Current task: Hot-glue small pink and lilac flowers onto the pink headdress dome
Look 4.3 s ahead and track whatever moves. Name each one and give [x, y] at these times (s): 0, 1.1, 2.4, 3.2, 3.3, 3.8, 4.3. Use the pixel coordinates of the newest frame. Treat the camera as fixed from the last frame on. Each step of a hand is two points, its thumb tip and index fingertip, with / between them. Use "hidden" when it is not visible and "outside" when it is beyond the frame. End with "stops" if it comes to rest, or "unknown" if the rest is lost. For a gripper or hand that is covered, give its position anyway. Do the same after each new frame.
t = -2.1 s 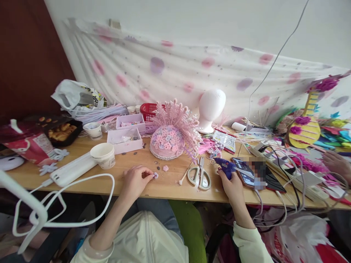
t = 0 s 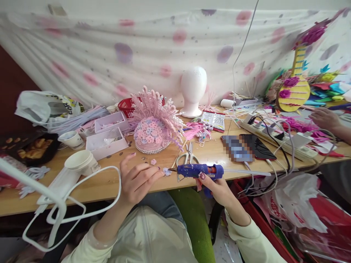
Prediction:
blue hot glue gun: [199, 171] [222, 154] [219, 155] stops
pink flowered headdress: [152, 130] [152, 130] [155, 130] [154, 130] [155, 130] [161, 128] [160, 130]
left hand: [155, 169]/[163, 172] [149, 144]/[150, 147] [150, 143]/[143, 125] [151, 145]/[142, 123] [152, 145]/[143, 124] [166, 147]/[150, 126] [154, 160]/[155, 163]
right hand: [199, 173]/[200, 189] [222, 150]/[214, 160] [219, 150]/[212, 161] [217, 151]/[212, 161] stops

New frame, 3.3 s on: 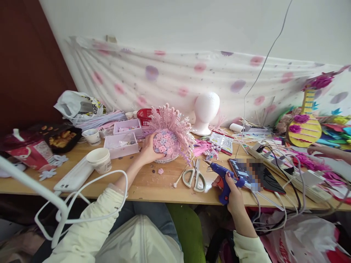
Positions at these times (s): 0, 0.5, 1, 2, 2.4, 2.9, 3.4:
blue hot glue gun: [225, 176] [226, 177] [224, 177] [199, 175] [188, 175] [179, 172] [181, 175]
small pink flower: [161, 171] hidden hidden [148, 167] [145, 166] [145, 165] [144, 163]
left hand: [162, 154]/[158, 133] [175, 159]/[163, 137] [161, 170]/[161, 172] [143, 166]/[147, 170] [137, 169]/[145, 166] [137, 170]/[144, 166] [137, 169]/[146, 161]

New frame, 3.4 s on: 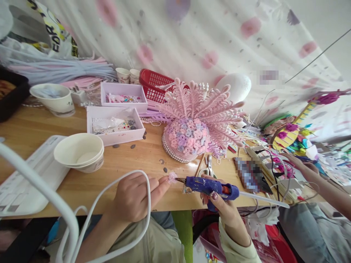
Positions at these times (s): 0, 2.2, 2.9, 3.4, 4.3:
blue hot glue gun: [211, 188] [239, 181] [241, 182] [240, 181] [244, 184]
right hand: [209, 192]/[200, 182] [238, 178]/[231, 183] [239, 179]/[231, 183] [236, 179]/[229, 182] [247, 181]/[230, 185]

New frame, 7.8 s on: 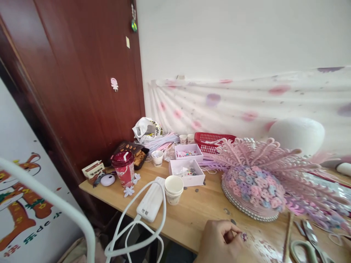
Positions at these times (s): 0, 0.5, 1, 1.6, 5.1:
left hand: [243, 238]/[245, 241] [263, 242]/[248, 227] [217, 138]/[220, 140] [190, 129]/[188, 131] unknown

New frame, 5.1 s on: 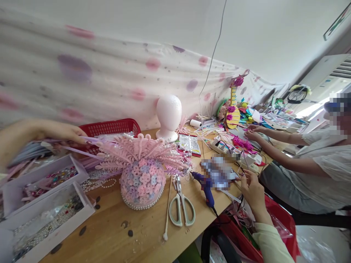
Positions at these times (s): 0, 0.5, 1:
right hand: [241, 175]/[241, 170] [232, 155]/[229, 151] [264, 190]/[261, 178]

